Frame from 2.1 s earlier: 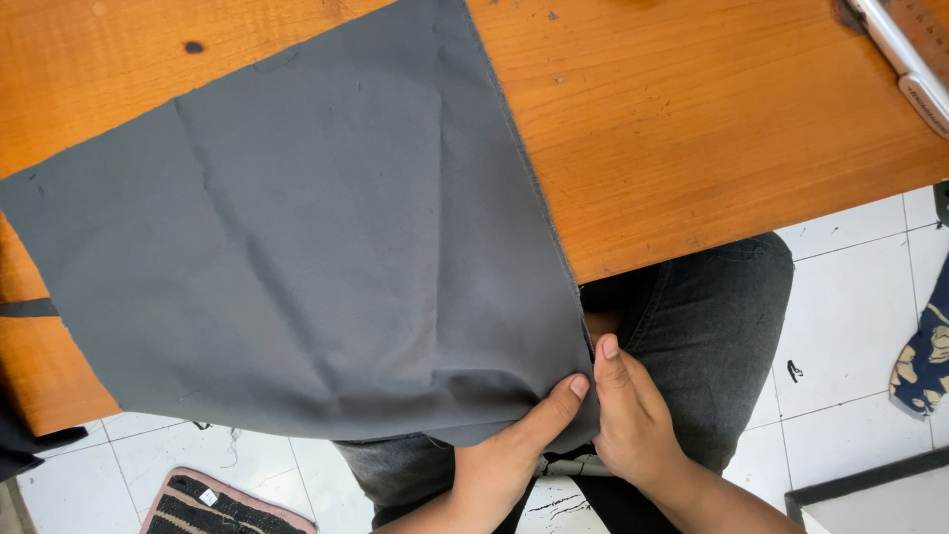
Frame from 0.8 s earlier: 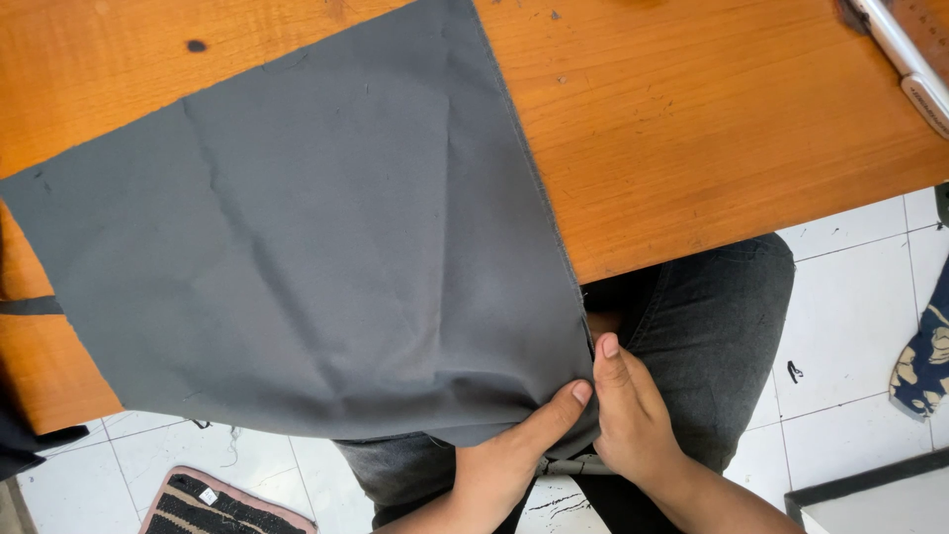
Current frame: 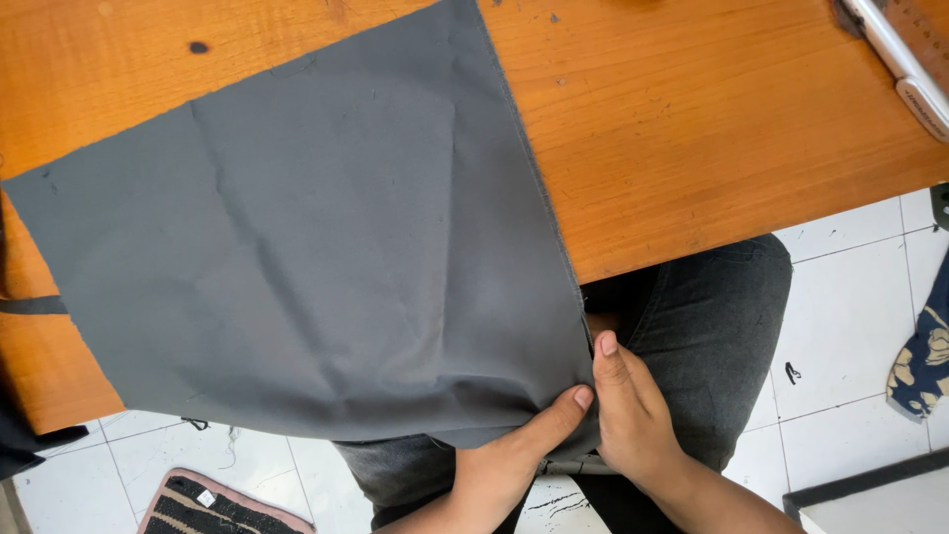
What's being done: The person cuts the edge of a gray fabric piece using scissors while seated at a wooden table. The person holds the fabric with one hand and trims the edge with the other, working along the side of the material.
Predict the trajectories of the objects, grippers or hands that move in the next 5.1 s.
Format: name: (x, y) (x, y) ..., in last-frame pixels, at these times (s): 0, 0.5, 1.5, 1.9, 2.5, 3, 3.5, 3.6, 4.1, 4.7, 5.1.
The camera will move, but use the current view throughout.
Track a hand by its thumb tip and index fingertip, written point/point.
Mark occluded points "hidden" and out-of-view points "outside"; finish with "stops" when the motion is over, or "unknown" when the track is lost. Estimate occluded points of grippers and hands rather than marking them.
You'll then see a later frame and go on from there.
gray fabric piece: (328, 249) (329, 251) (332, 252) (333, 253) (336, 254) (338, 256) (339, 258) (339, 257) (345, 257) stops
left hand: (580, 389)/(573, 351) (583, 392)/(573, 350) (583, 393)/(571, 351) (585, 394)/(574, 353) (585, 400)/(574, 356) (584, 405)/(573, 361) stops
right hand: (603, 334)/(537, 340) (605, 333)/(538, 346) (606, 331)/(547, 363) (607, 330)/(543, 353) (606, 328)/(545, 358) (607, 329)/(550, 363) (608, 329)/(549, 365) (608, 329)/(552, 368) (608, 328)/(540, 346) (606, 325)/(541, 344) (611, 329)/(546, 354)

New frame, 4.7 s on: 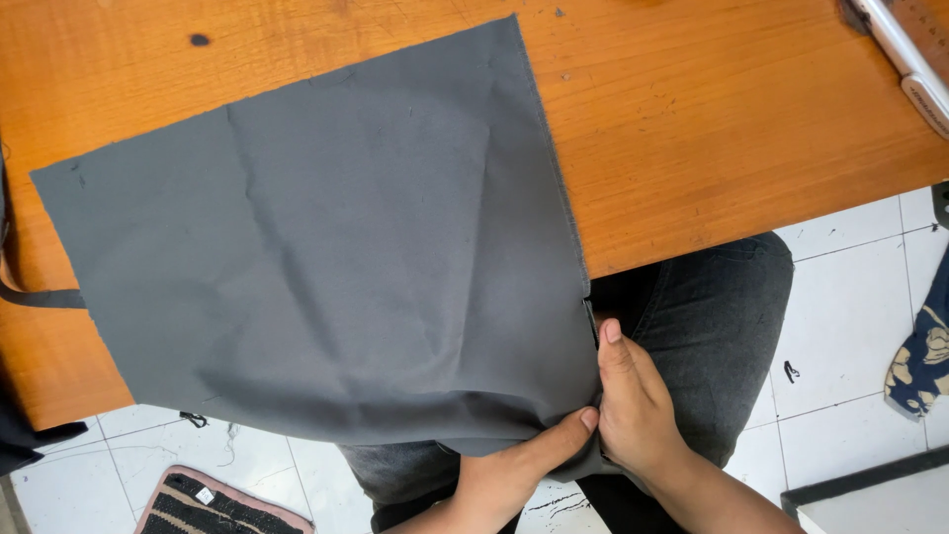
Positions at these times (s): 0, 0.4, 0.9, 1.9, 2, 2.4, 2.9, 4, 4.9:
gray fabric piece: (350, 254) (353, 255) (351, 253) (352, 255) (353, 254) (357, 254) (357, 260) (410, 285) (429, 273)
small thread snips scissors: (598, 340) (600, 345) (599, 342) (599, 340) (599, 339) (601, 349) (653, 362) (682, 384) (641, 344)
left hand: (589, 407)/(574, 358) (588, 407)/(574, 357) (588, 407)/(576, 363) (588, 409)/(576, 358) (587, 408)/(577, 358) (587, 406)/(571, 354) (535, 383)/(522, 343) (580, 354)/(524, 290) (608, 355)/(553, 301)
right hand: (610, 323)/(544, 342) (615, 327)/(550, 351) (614, 326)/(539, 339) (615, 323)/(542, 347) (616, 321)/(538, 340) (623, 318)/(550, 329) (613, 374)/(628, 379) (715, 369)/(656, 394) (662, 327)/(585, 348)

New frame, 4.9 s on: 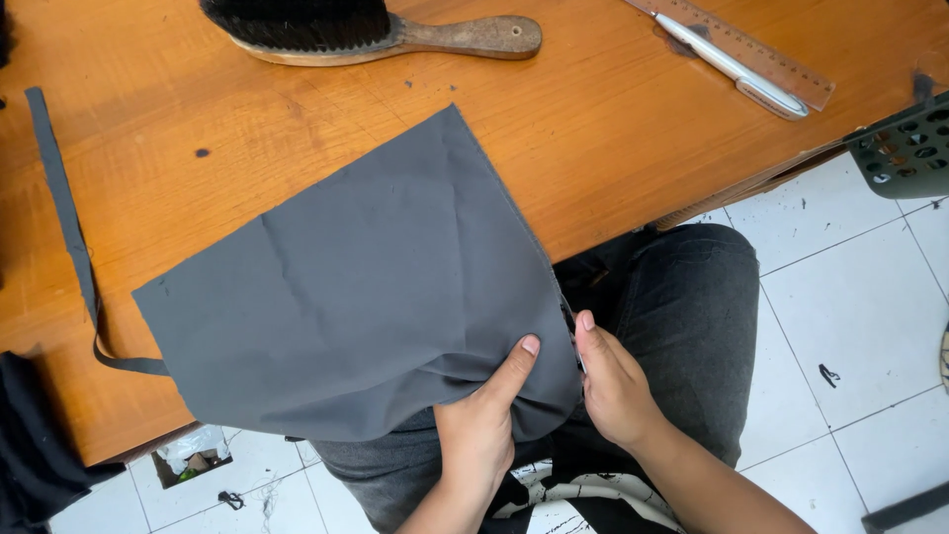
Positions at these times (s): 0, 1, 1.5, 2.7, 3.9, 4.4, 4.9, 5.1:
gray fabric piece: (374, 294) (376, 292) (378, 293) (375, 295) (400, 260) (411, 259) stops
small thread snips scissors: (574, 334) (570, 323) (572, 325) (597, 329) (603, 319) (608, 317) (612, 322) (610, 328)
left hand: (531, 340)/(485, 305) (532, 342)/(493, 306) (533, 342)/(493, 306) (525, 335)/(482, 301) (577, 270)/(567, 333) (577, 273)/(562, 309) (577, 280)/(557, 288) (576, 281)/(559, 304)
right hand: (584, 315)/(530, 347) (582, 314)/(524, 338) (584, 316)/(532, 345) (616, 322)/(574, 340) (608, 293)/(551, 298) (614, 297)/(557, 296) (614, 297)/(560, 300) (613, 297)/(559, 303)

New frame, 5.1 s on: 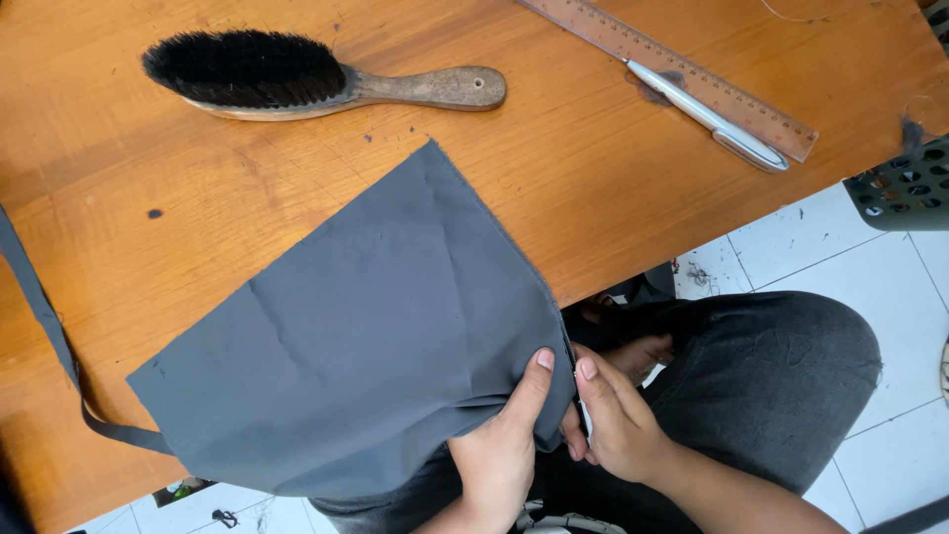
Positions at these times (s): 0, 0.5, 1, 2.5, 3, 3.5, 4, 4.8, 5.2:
left hand: (540, 352)/(521, 378) (541, 351)/(524, 379) (539, 351)/(516, 348) (540, 355)/(504, 341) (545, 357)/(516, 344) (549, 359)/(518, 344) (552, 362)/(517, 339) stops
right hand: (582, 363)/(529, 361) (578, 362)/(535, 388) (580, 364)/(525, 361) (583, 375)/(524, 384) (586, 372)/(528, 369) (589, 369)/(535, 382) (588, 367)/(542, 391) (592, 368)/(537, 379) (592, 366)/(534, 371)

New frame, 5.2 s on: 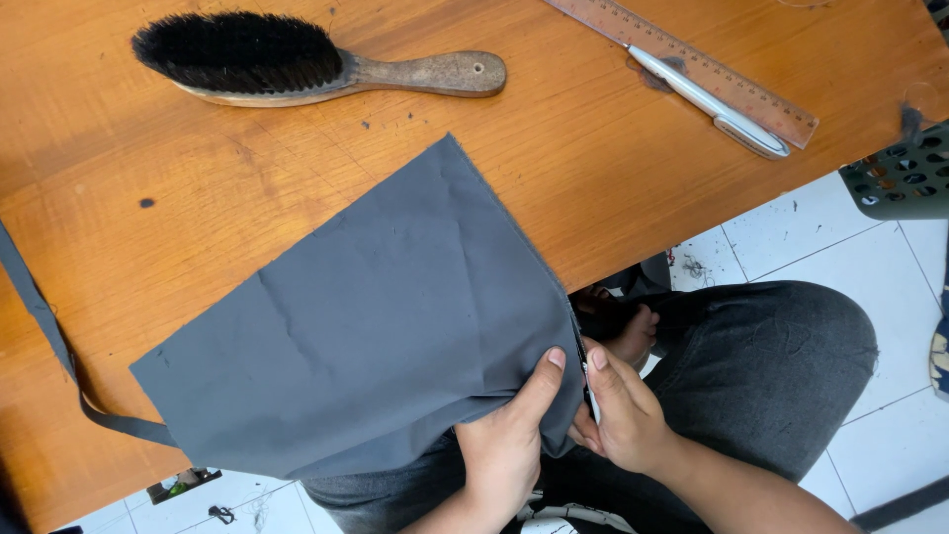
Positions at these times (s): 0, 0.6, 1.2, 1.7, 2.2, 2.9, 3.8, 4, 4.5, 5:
left hand: (553, 352)/(514, 322) (552, 350)/(525, 340) (552, 351)/(525, 338) (555, 353)/(521, 329) (555, 356)/(519, 328) (556, 358)/(528, 333) (559, 360)/(532, 344) (559, 361)/(535, 348) (560, 362)/(540, 364) (561, 362)/(540, 351)
right hand: (593, 354)/(535, 360) (594, 356)/(533, 361) (593, 357)/(533, 363) (595, 356)/(537, 362) (595, 354)/(540, 371) (595, 350)/(550, 387) (594, 344)/(585, 416) (595, 341)/(586, 414) (596, 339)/(584, 397) (597, 337)/(585, 393)

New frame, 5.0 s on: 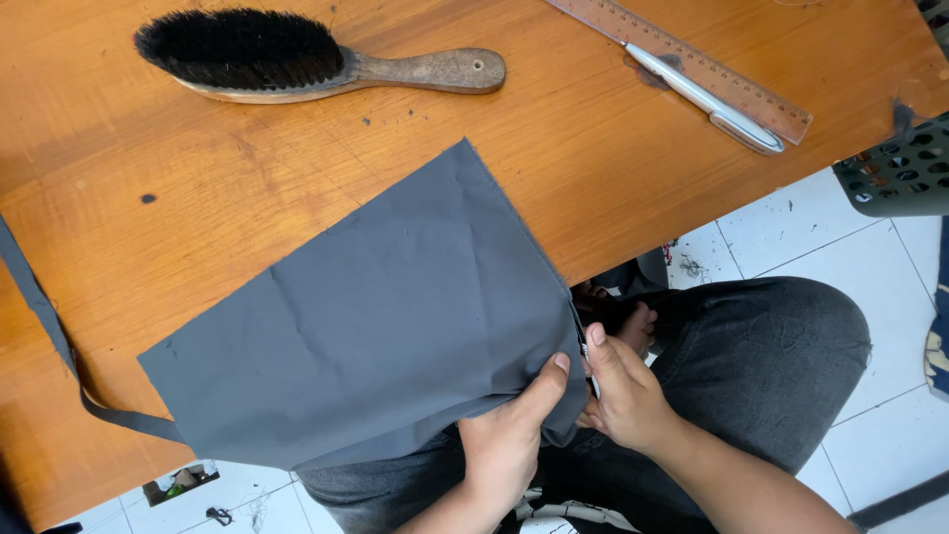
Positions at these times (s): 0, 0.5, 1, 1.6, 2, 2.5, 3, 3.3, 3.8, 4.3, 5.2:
gray fabric piece: (383, 325) (377, 328) (383, 328) (389, 347) (362, 330) (281, 298) (291, 308) (295, 306) (302, 327) (353, 328) (389, 317)
small thread snips scissors: (586, 350) (594, 345) (587, 356) (626, 364) (603, 359) (563, 401) (582, 431) (575, 421) (560, 433) (574, 436) (583, 383)
left hand: (559, 355)/(539, 344) (540, 358)/(507, 329) (547, 336)/(553, 357) outside/(474, 525) (425, 307)/(405, 223) (338, 264)/(300, 169) (452, 503)/(467, 499) (387, 434)/(410, 379) (401, 391)/(396, 322) (475, 370)/(452, 313) (552, 340)/(502, 294)
right hand: (595, 331)/(583, 386) (614, 332)/(585, 384) (595, 341)/(575, 388) (561, 385)/(605, 396) (542, 380)/(586, 389) (505, 422)/(561, 422) (509, 451)/(567, 449) (503, 450)/(559, 443) (504, 433)/(546, 430) (556, 411)/(574, 413) (574, 373)/(551, 381)

